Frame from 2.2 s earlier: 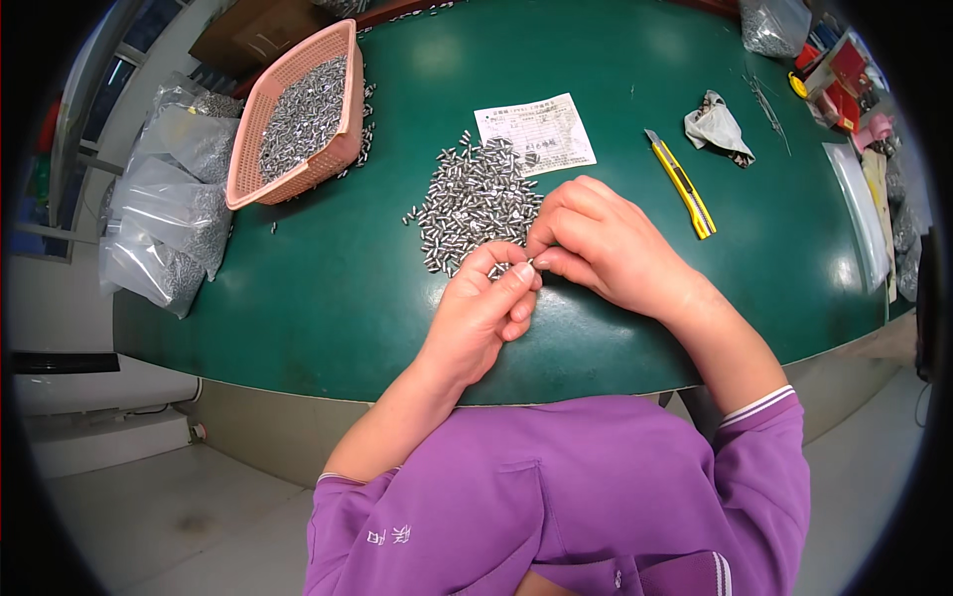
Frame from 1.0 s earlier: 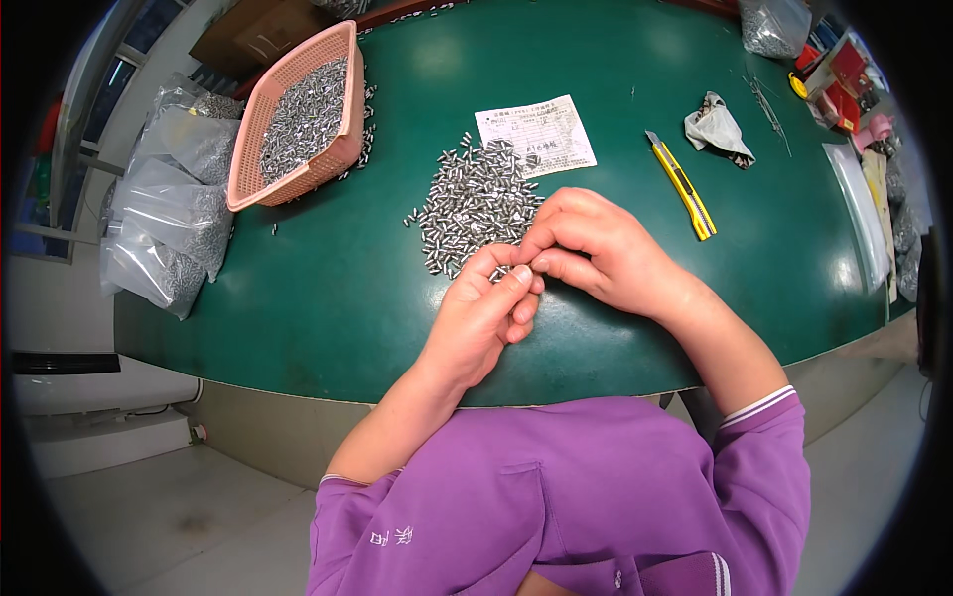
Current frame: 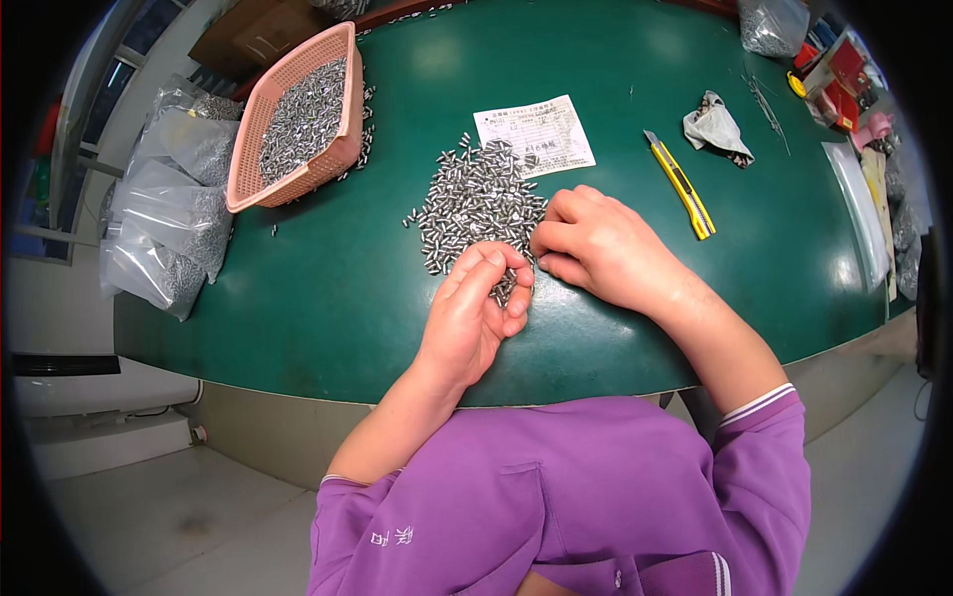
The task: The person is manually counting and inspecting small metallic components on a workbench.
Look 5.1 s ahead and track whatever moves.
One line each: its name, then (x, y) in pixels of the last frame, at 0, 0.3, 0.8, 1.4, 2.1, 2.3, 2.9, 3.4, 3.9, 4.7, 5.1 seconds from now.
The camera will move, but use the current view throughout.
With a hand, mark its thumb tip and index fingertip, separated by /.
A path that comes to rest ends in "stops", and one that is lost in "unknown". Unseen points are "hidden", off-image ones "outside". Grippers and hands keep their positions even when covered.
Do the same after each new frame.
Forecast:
left hand: (494, 254)/(512, 255) (507, 260)/(516, 259) (512, 262)/(527, 265) (508, 261)/(526, 264) (508, 261)/(526, 264) (505, 262)/(528, 265) (520, 261)/(526, 261) (503, 262)/(527, 265) (515, 263)/(525, 251) (497, 254)/(520, 258) (513, 260)/(524, 256)
right hand: (556, 260)/(549, 246) (551, 255)/(555, 241) (555, 235)/(553, 222) (556, 248)/(553, 235) (559, 224)/(558, 212) (566, 228)/(566, 217) (542, 263)/(540, 250) (556, 236)/(553, 224) (535, 257)/(530, 249) (550, 240)/(545, 227) (539, 261)/(535, 251)

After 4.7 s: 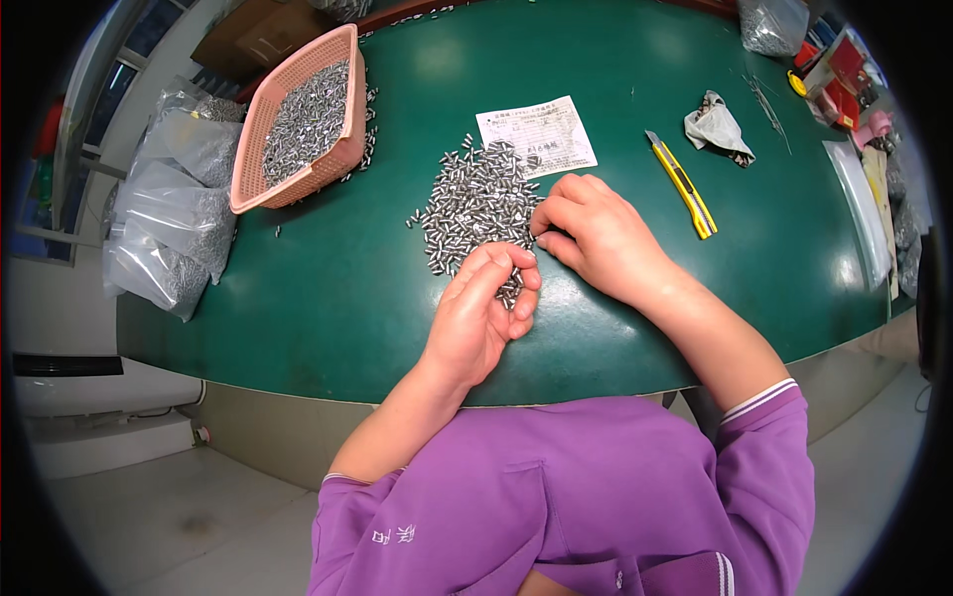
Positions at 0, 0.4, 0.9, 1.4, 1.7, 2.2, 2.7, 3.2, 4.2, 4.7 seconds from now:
handful of small metal pins: (509, 288) (511, 304) (509, 291) (512, 291) (516, 300) (511, 295) (501, 268) (396, 202) hidden hidden
left hand: (499, 254)/(523, 258) (516, 260)/(527, 256) (498, 249)/(519, 253) (497, 252)/(529, 260) (511, 259)/(530, 256) (508, 259)/(529, 263) (516, 261)/(525, 259) (368, 176)/(396, 167) (366, 186)/(401, 169) (457, 228)/(473, 217)
right hand: (552, 240)/(547, 227) (541, 261)/(538, 251) (540, 266)/(530, 249) (537, 271)/(535, 258) (543, 263)/(542, 249) (548, 223)/(540, 217) (545, 228)/(537, 222) (546, 230)/(538, 223) (574, 198)/(571, 188) (563, 220)/(566, 209)

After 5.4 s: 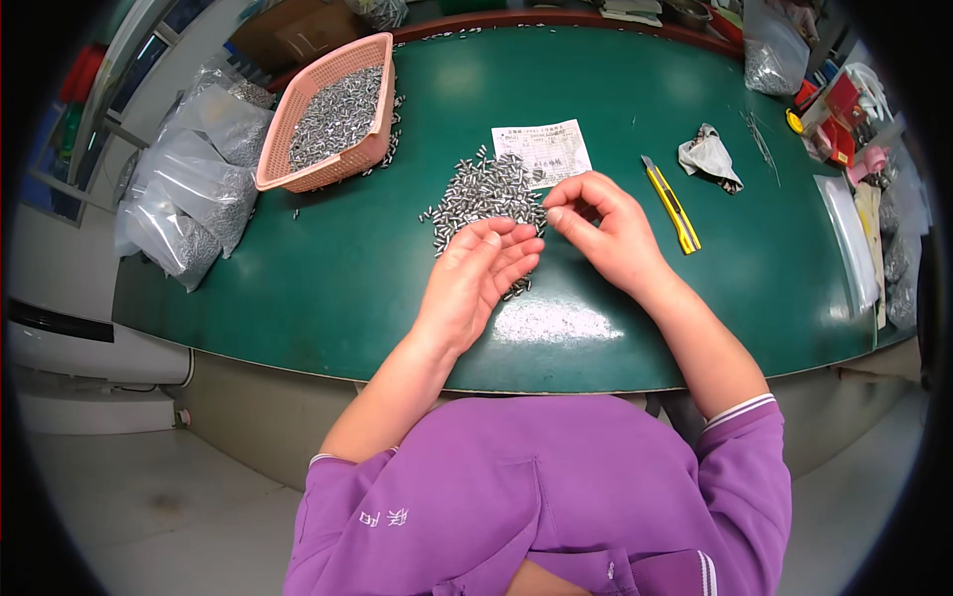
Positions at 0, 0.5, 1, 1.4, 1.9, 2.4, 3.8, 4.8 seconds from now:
handful of small metal pins: hidden hidden hidden (496, 260) hidden hidden hidden (504, 283)
left hand: (494, 231)/(509, 223) (476, 222)/(528, 212) (515, 263)/(521, 258) (489, 254)/(510, 263) (500, 262)/(516, 258) (509, 266)/(522, 264) (513, 270)/(521, 263) (495, 258)/(525, 263)
right hand: (551, 217)/(550, 208) (535, 266)/(533, 252) (536, 261)/(530, 249) (555, 225)/(549, 214) (554, 245)/(553, 235) (534, 253)/(521, 241) (545, 249)/(546, 241) (561, 245)/(559, 233)

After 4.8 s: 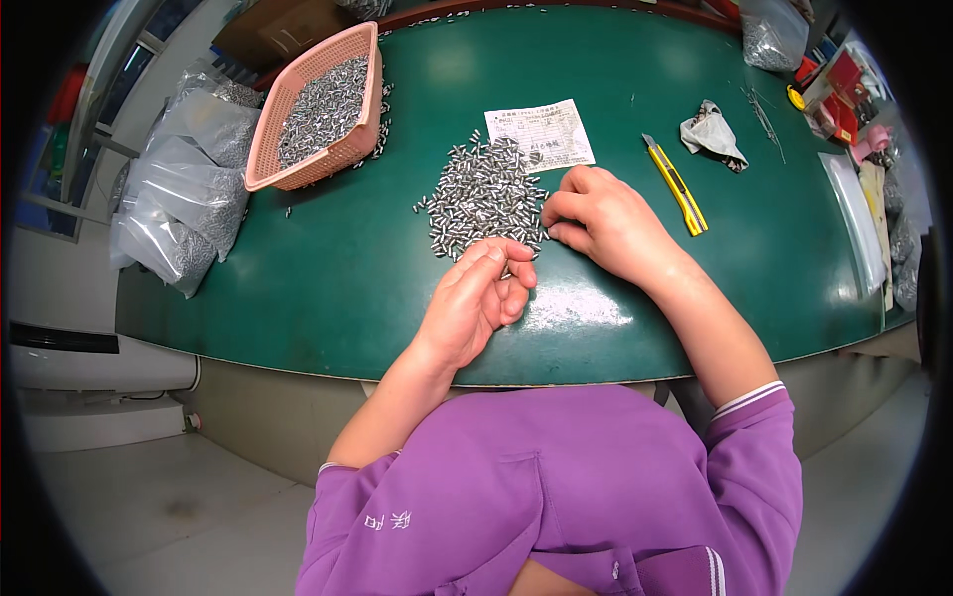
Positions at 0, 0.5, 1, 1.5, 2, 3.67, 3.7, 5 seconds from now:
left hand: (494, 247)/(526, 251) (516, 259)/(525, 257) (498, 250)/(523, 258) (505, 254)/(528, 258) (520, 261)/(528, 259) (503, 251)/(528, 268) (503, 251)/(528, 268) (491, 250)/(519, 254)
right hand: (563, 230)/(561, 218) (537, 259)/(539, 246) (568, 233)/(562, 222) (565, 230)/(562, 220) (534, 255)/(529, 244) (555, 243)/(549, 232) stops

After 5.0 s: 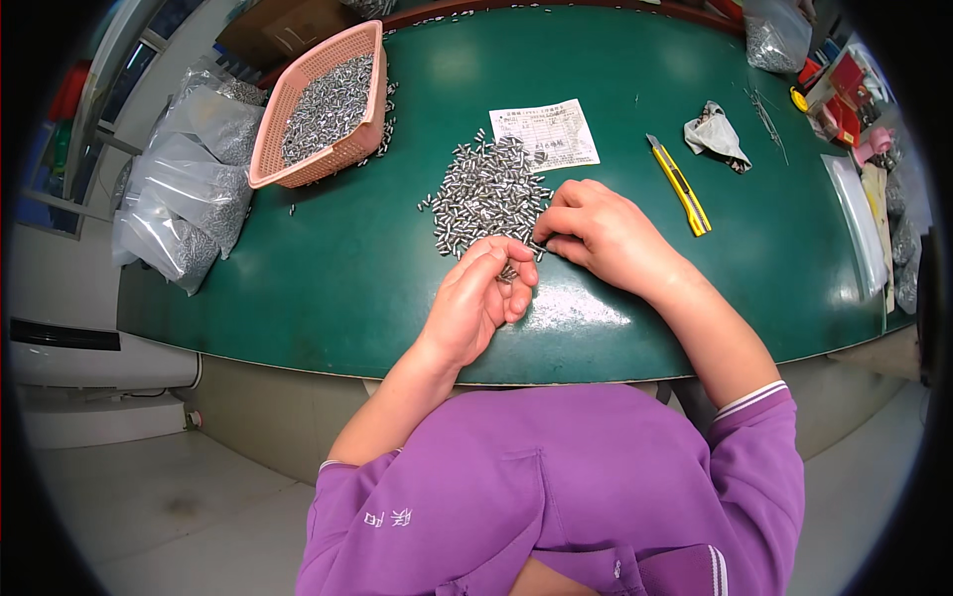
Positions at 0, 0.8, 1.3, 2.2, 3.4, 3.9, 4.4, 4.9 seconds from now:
left hand: (495, 248)/(523, 252) (521, 261)/(526, 257) (506, 250)/(526, 261) (510, 253)/(525, 256) (518, 256)/(529, 256) (497, 245)/(521, 254) (520, 260)/(527, 259) (504, 252)/(521, 260)
right hand: (560, 246)/(553, 234) (541, 262)/(544, 247) (556, 254)/(553, 245) (554, 250)/(552, 237) (540, 260)/(537, 247) (565, 265)/(559, 254) (545, 260)/(546, 247) (552, 251)/(544, 237)

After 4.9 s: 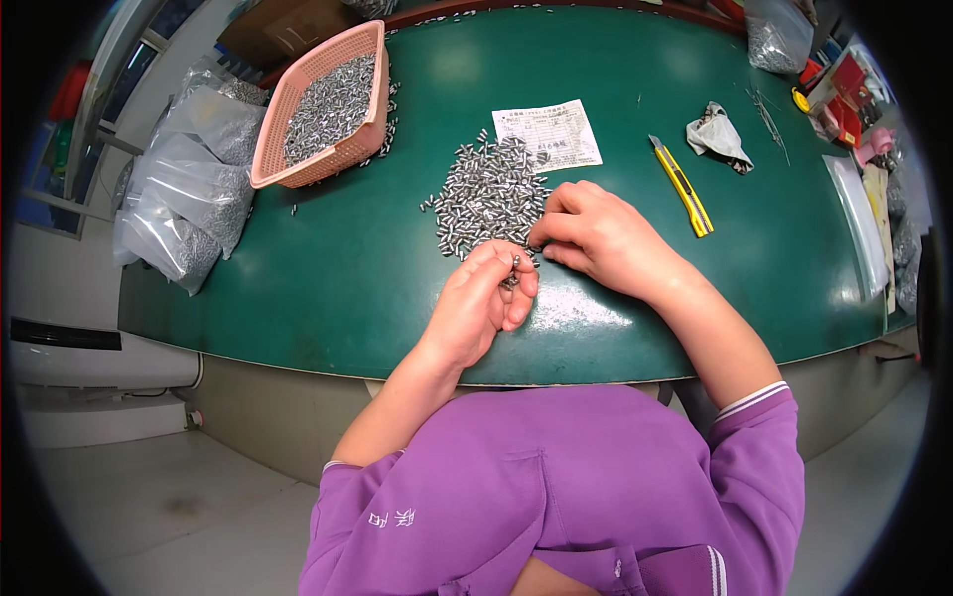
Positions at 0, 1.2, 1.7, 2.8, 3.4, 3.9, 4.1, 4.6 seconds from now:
left hand: (507, 253)/(524, 261) (501, 247)/(524, 258) (518, 255)/(528, 260) (521, 261)/(524, 251) (497, 244)/(526, 252) (496, 243)/(522, 249) (512, 246)/(525, 238) (515, 234)/(523, 234)
right hand: (555, 252)/(547, 238) (558, 248)/(551, 238) (546, 257)/(550, 243) (538, 251)/(537, 243) (583, 193)/(570, 179) (577, 208)/(576, 196) (554, 208)/(549, 200) (534, 231)/(521, 225)

